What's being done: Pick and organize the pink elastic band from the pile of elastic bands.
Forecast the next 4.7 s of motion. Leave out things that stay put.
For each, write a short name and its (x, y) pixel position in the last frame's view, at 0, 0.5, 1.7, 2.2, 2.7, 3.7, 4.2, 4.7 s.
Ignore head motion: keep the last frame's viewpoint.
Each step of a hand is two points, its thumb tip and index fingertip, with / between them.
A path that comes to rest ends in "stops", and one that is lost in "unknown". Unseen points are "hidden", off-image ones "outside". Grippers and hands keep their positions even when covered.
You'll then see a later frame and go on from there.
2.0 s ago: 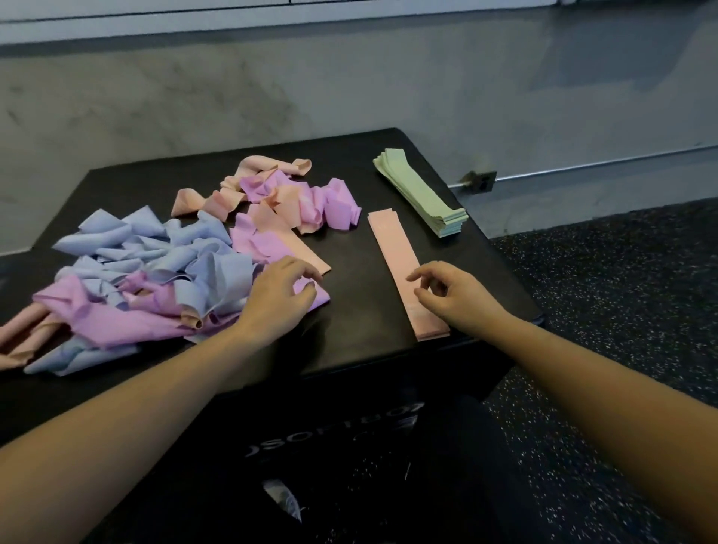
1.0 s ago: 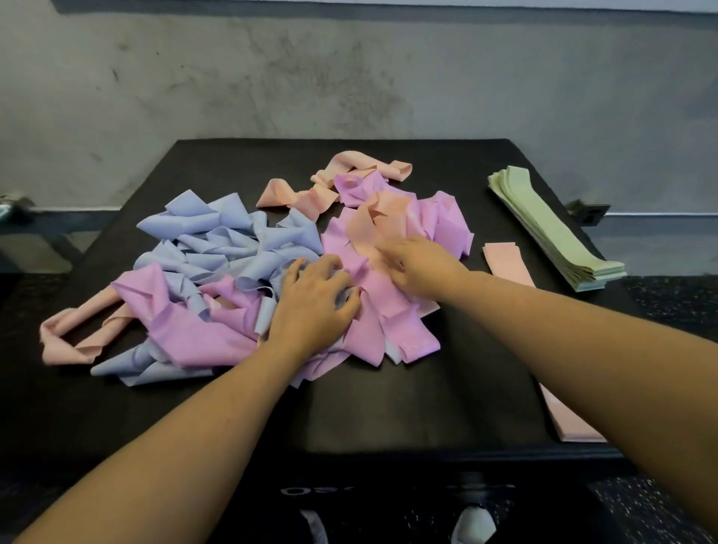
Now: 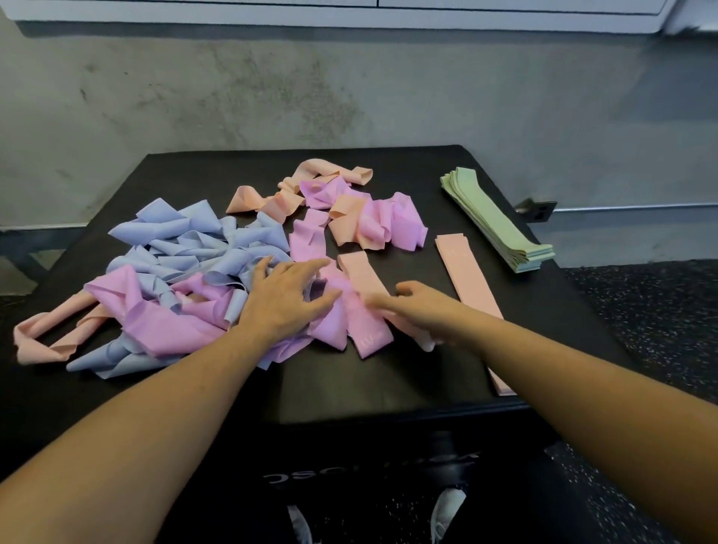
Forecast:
pink elastic band: (378, 295) (423, 320) (458, 416) (500, 461) (497, 412) (494, 435) (488, 432) (470, 411)
left hand: (337, 286)/(328, 268) (330, 266)/(337, 264) (389, 338)/(399, 331) (427, 321)/(453, 339) (415, 369)/(456, 355) (397, 419)/(437, 350) (479, 338)/(476, 315) (430, 293)/(434, 252)
right hand: (368, 298)/(392, 309) (422, 297)/(424, 302) (457, 363)/(441, 359) (487, 361)/(476, 356) (496, 335)/(484, 329) (532, 297)/(512, 309) (512, 309)/(511, 325) (476, 353)/(482, 348)

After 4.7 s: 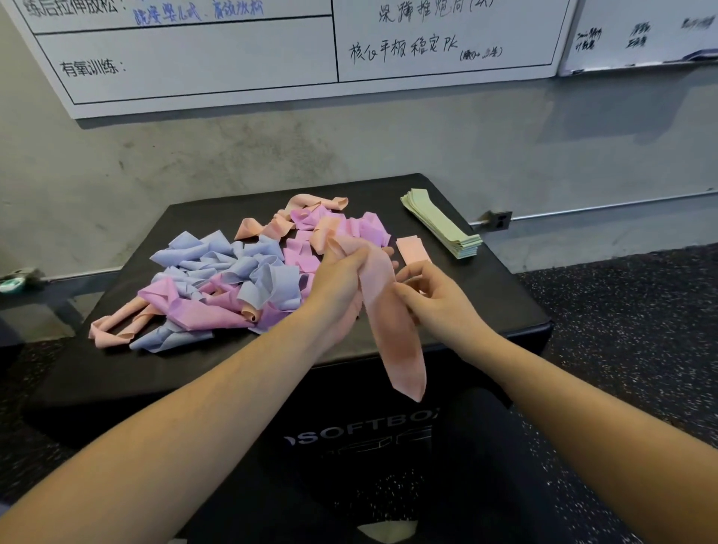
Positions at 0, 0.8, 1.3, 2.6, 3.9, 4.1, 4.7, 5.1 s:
pink elastic band: (388, 314) (454, 257) (475, 234) (467, 246) (419, 282) stops
pink elastic band: (322, 232) (322, 232) (322, 232) (322, 232) (322, 232) (322, 232) (323, 229) (325, 247)
left hand: (363, 253)/(363, 229) (390, 213)/(392, 215) (394, 206)/(398, 214) (408, 230)/(408, 227) (327, 274)/(320, 263) (324, 272)/(318, 267) (320, 269)/(310, 258) (321, 268)/(303, 243)
right hand: (393, 285)/(397, 282) (437, 298)/(433, 296) (468, 304)/(468, 300) (450, 322)/(446, 321) (373, 272)/(364, 260) (340, 258)/(330, 249) (322, 244)/(330, 251) (331, 247)/(344, 246)

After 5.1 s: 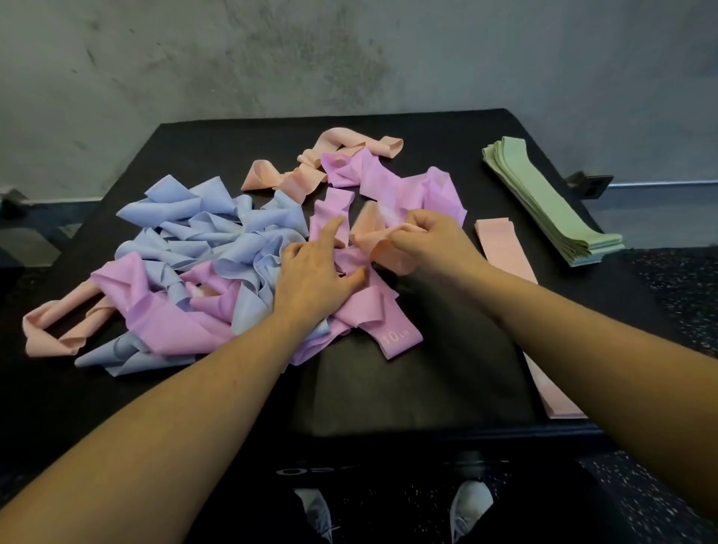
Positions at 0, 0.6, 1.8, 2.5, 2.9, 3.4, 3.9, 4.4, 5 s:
pink elastic band: (379, 238) (426, 294) (455, 510) outside outside outside outside outside outside
left hand: (365, 260)/(339, 215) (368, 191)/(381, 198) (447, 475)/(458, 439) outside outside outside outside/(377, 434) outside/(372, 434) outside/(473, 505)
right hand: (388, 238)/(411, 242) (449, 252)/(433, 249) outside/(603, 502) outside outside outside outside outside outside

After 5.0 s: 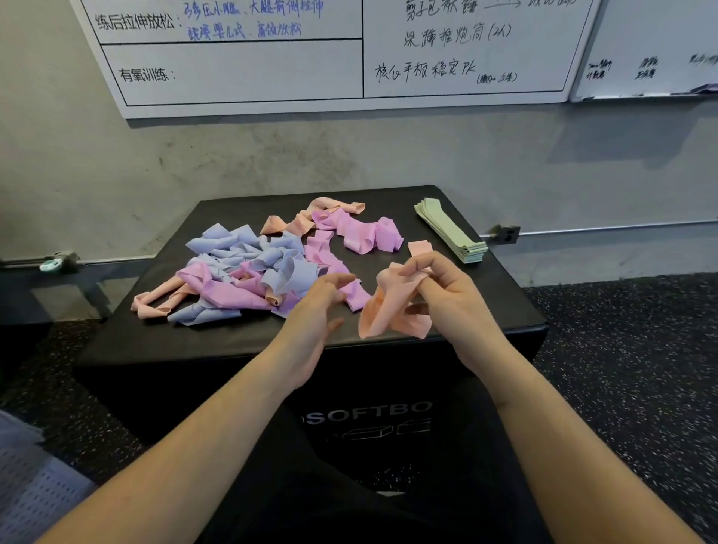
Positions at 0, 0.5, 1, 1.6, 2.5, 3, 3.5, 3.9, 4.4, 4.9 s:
pink elastic band: (395, 303) (389, 353) (391, 325) (393, 299) (404, 277) (422, 267) (428, 264) (430, 289) (426, 295) (437, 285)
left hand: (344, 296)/(362, 277) (386, 294)/(394, 301) (379, 279)/(394, 283) (378, 258)/(407, 262) (376, 226)/(382, 219) (400, 224)/(400, 217) (414, 225)/(407, 217) (413, 239)/(411, 237) (414, 246)/(412, 241) (404, 245)/(406, 240)
right hand: (420, 284)/(401, 279) (398, 296)/(382, 275) (404, 266)/(402, 272) (394, 256)/(401, 259) (444, 314)/(431, 308) (477, 314)/(460, 306) (461, 306)/(458, 301) (462, 312)/(460, 309) (455, 324)/(451, 320) (454, 317)/(451, 309)

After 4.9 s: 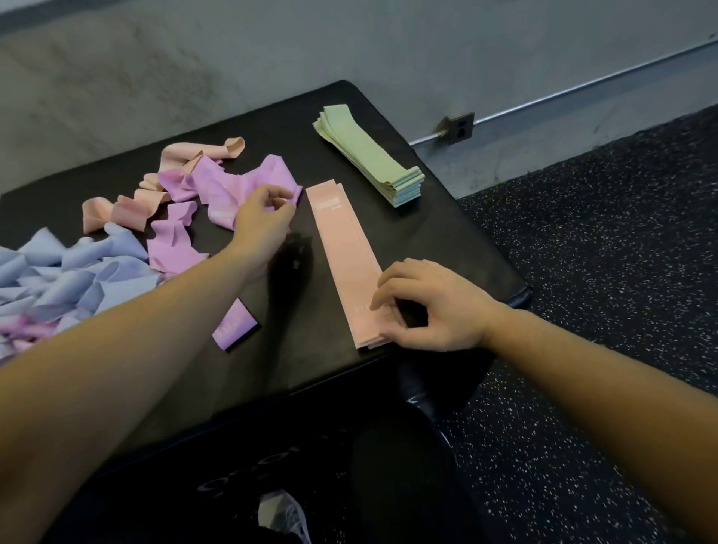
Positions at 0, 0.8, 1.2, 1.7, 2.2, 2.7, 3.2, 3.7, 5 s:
pink elastic band: (352, 264) (346, 316) stops
pink elastic band: (67, 373) (67, 373) (67, 373) (105, 362) (120, 326) (84, 277) (82, 258) (138, 294) (167, 516)
left hand: (291, 203)/(290, 194) (63, 354)/(80, 341) outside outside (32, 380)/(53, 377) (34, 391)/(37, 383) outside (97, 277)/(57, 216) outside
right hand: (379, 328)/(376, 309) (198, 315)/(187, 319) (23, 359)/(3, 361) (29, 384)/(27, 336) (88, 330)/(112, 323) (71, 240)/(80, 254) (77, 204)/(41, 215) (98, 219)/(80, 249) outside/(44, 329)

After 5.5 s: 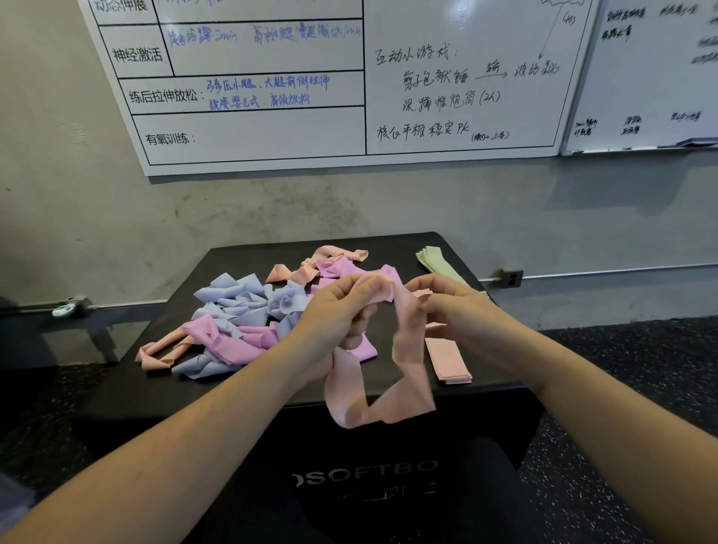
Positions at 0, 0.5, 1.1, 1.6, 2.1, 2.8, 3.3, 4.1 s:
pink elastic band: (402, 359) (428, 360) (384, 360) (392, 361) (390, 331) (377, 331) (372, 332) (370, 326)
left hand: (377, 278)/(386, 294) (363, 276)/(362, 298) (362, 309)/(366, 298) (371, 276)/(412, 315) (379, 307)/(390, 294) (326, 284)/(331, 270) (313, 301)/(327, 283) (302, 308)/(310, 289)
right hand: (424, 310)/(402, 300) (402, 286)/(413, 306) (394, 303)/(388, 305) (381, 298)/(386, 294) (391, 286)/(390, 275) (399, 348)/(401, 357) (420, 358)/(416, 346) (433, 335)/(416, 331)

